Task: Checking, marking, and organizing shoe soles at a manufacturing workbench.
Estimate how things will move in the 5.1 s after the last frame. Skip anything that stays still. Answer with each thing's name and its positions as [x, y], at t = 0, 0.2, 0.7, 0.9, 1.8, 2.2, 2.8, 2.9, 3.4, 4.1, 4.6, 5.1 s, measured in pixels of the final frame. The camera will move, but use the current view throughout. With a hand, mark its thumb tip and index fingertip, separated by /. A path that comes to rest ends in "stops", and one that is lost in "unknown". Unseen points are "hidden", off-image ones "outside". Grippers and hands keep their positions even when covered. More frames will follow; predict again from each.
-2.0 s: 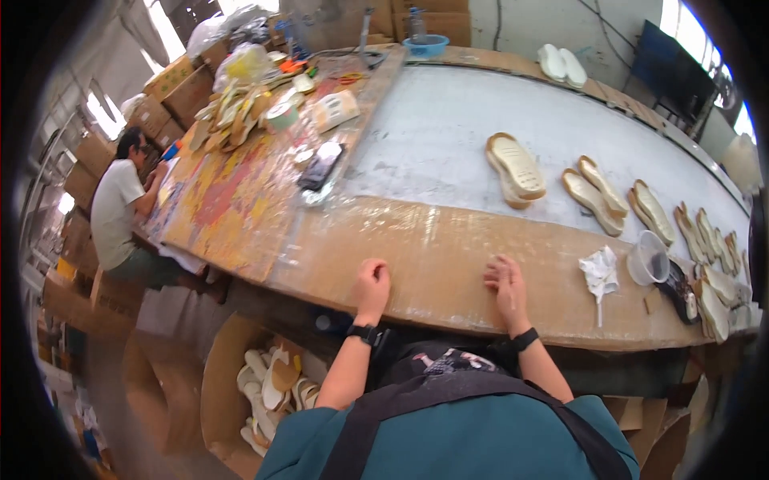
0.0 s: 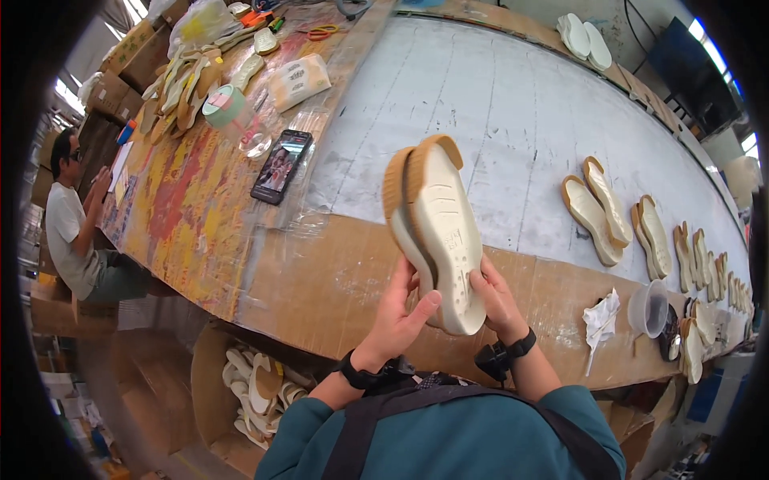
pair of white and tan shoe soles: [435, 234] [393, 254] [431, 269] [434, 272] [393, 292] [393, 295] [393, 295] [393, 295] [393, 295] [393, 295] [393, 295] [387, 296]
pair of white and tan shoe soles: [597, 210] [597, 210] [597, 210] [597, 210] [597, 210] [580, 201] [527, 190] [498, 192] [389, 243] [371, 261] [415, 293] [379, 292]
thin marking pen with blue tip: hidden [469, 314] [469, 310] [465, 303] hidden hidden hidden hidden [495, 310] [487, 339] [475, 367] [467, 342]
left hand: [439, 296]/[419, 247] [382, 260]/[403, 247] [380, 248]/[408, 234] [390, 253]/[416, 238] [362, 285]/[372, 277] [352, 304]/[330, 277] [383, 296]/[369, 258] [407, 298]/[394, 252] [388, 267]/[398, 237] [344, 272]/[380, 237] [392, 293]/[412, 266] [365, 282]/[377, 262]
right hand: [470, 274]/[463, 245] [437, 332]/[446, 268] [421, 329]/[479, 237] [420, 315]/[485, 232] [614, 214]/[618, 211] [615, 224]/[615, 217] [555, 230]/[545, 222] [538, 241]/[518, 230] [460, 325]/[477, 247] [451, 353]/[468, 265] [447, 360]/[443, 307] [435, 347]/[435, 288]

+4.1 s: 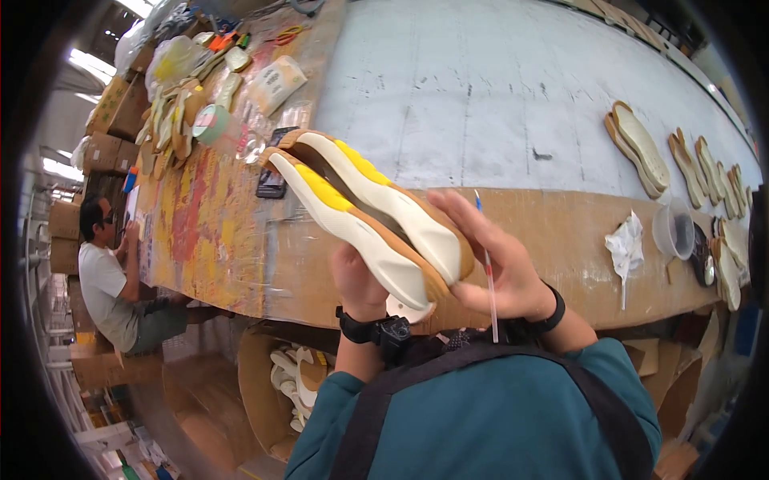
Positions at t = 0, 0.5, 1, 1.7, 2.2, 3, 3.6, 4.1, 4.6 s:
pair of white and tan shoe soles: [408, 310] [408, 310] [391, 286] [373, 262] [296, 308] hidden hidden hidden hidden
pair of white and tan shoe soles: [367, 216] [417, 241] [386, 248] [351, 262] [294, 336] hidden hidden hidden hidden
thin marking pen with blue tip: [488, 266] [492, 306] [480, 281] hidden hidden hidden [490, 193] [491, 205] [498, 211]
left hand: [344, 232]/[370, 193] [391, 242]/[409, 215] [368, 239]/[378, 221] [357, 273]/[373, 254] [292, 357]/[291, 335] [317, 278]/[316, 273] [401, 226]/[400, 222] stops
right hand: [456, 288]/[450, 194] [464, 304]/[447, 248] [447, 291]/[438, 234] [415, 282]/[410, 229] [392, 287]/[377, 269] [436, 244]/[426, 240] [486, 187]/[479, 182] [482, 192]/[474, 186] [479, 194]/[472, 188]

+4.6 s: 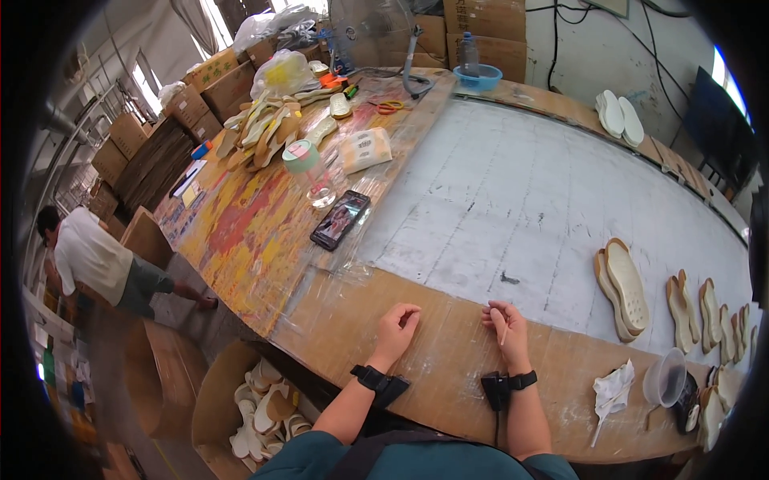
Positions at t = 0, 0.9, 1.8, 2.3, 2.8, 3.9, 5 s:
pair of white and tan shoe soles: [621, 289] [621, 289] [621, 289] [621, 289] [621, 289] [621, 289] [535, 268]

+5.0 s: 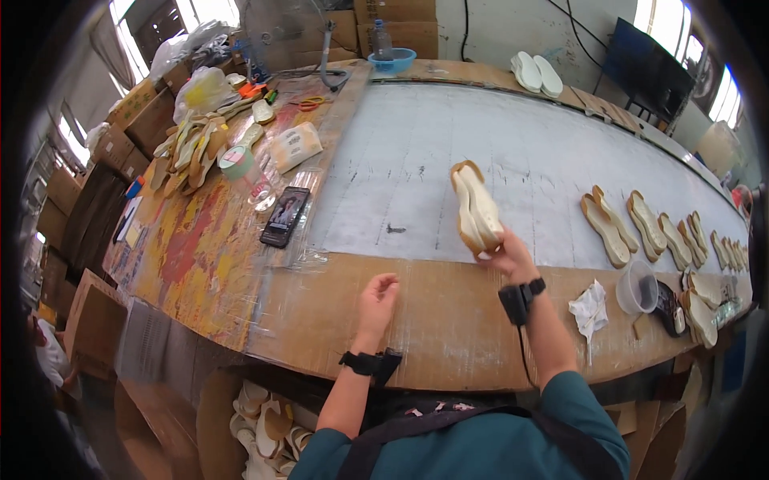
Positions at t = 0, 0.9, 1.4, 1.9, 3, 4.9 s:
pair of white and tan shoe soles: [477, 210] [398, 223] [398, 252] [435, 247] [417, 279] [397, 347]
pair of white and tan shoe soles: [608, 226] [608, 226] [608, 226] [608, 226] [608, 226] [548, 213]
left hand: [396, 285]/[394, 275] [443, 320]/[409, 260] [370, 265]/[387, 246] [366, 268]/[387, 248] [390, 307]/[384, 283] [352, 314]/[348, 303]
right hand: [489, 232]/[486, 217] [463, 293]/[454, 265] [422, 322]/[449, 245] [426, 317]/[441, 241] [455, 312]/[452, 275] [555, 224]/[557, 221]

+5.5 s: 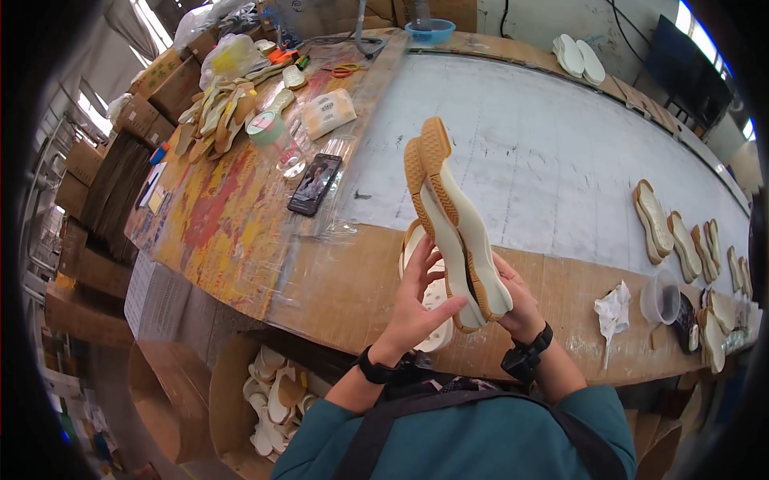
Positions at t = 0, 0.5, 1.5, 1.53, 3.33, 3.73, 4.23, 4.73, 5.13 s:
pair of white and tan shoe soles: [454, 226] [407, 250] [401, 262] [402, 263] [419, 254] [414, 274] [417, 285] [432, 312] [432, 312]
pair of white and tan shoe soles: [652, 221] [652, 221] [652, 221] [652, 221] [652, 221] [652, 221] [635, 220] [580, 176] [424, 197]
left hand: [463, 298]/[426, 233] [393, 253]/[425, 237] [382, 270]/[410, 249] [384, 270]/[411, 250] [385, 255]/[413, 230] [398, 272]/[408, 262] [400, 295]/[392, 287] [397, 273]/[378, 241] [453, 276]/[403, 204]
right hand: [492, 268]/[475, 245] [458, 318]/[472, 267] [468, 325]/[484, 258] [468, 320]/[483, 254] [474, 308]/[490, 252] [554, 243]/[554, 221] [639, 235]/[634, 237] [594, 206]/[593, 202] [499, 246]/[479, 230]

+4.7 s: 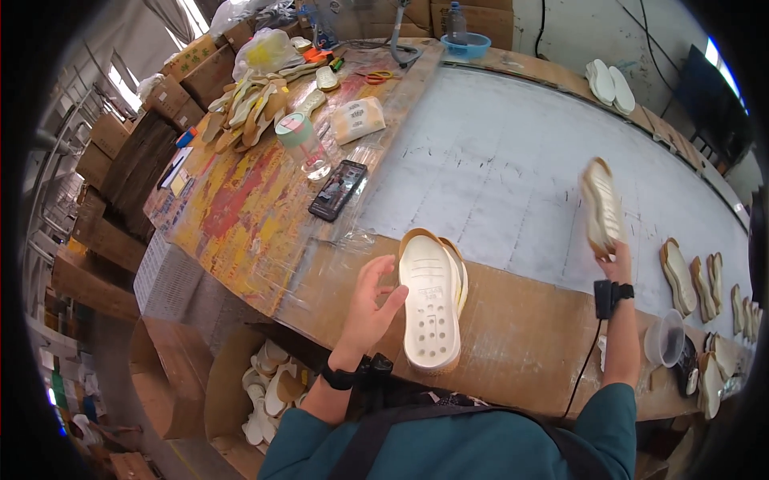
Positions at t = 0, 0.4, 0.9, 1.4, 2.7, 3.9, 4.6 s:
pair of white and tan shoe soles: [602, 209] [441, 231] [430, 240] [398, 277] [486, 271] [486, 229] [538, 226]
thin marking pen with blue tip: hidden hidden [542, 302] [531, 337] [513, 297] [623, 350] [681, 340]
left hand: [408, 291]/[393, 258] [462, 304]/[422, 225] [470, 312]/[418, 234] [390, 276]/[425, 251] [401, 257]/[433, 241] [415, 227]/[442, 221] [453, 224]/[483, 222]
right hand: [613, 240]/[612, 236] [512, 277]/[495, 258] [511, 294]/[487, 275] [499, 322]/[513, 308] [490, 275]/[503, 226] [615, 359]/[615, 358] [679, 333]/[681, 331]

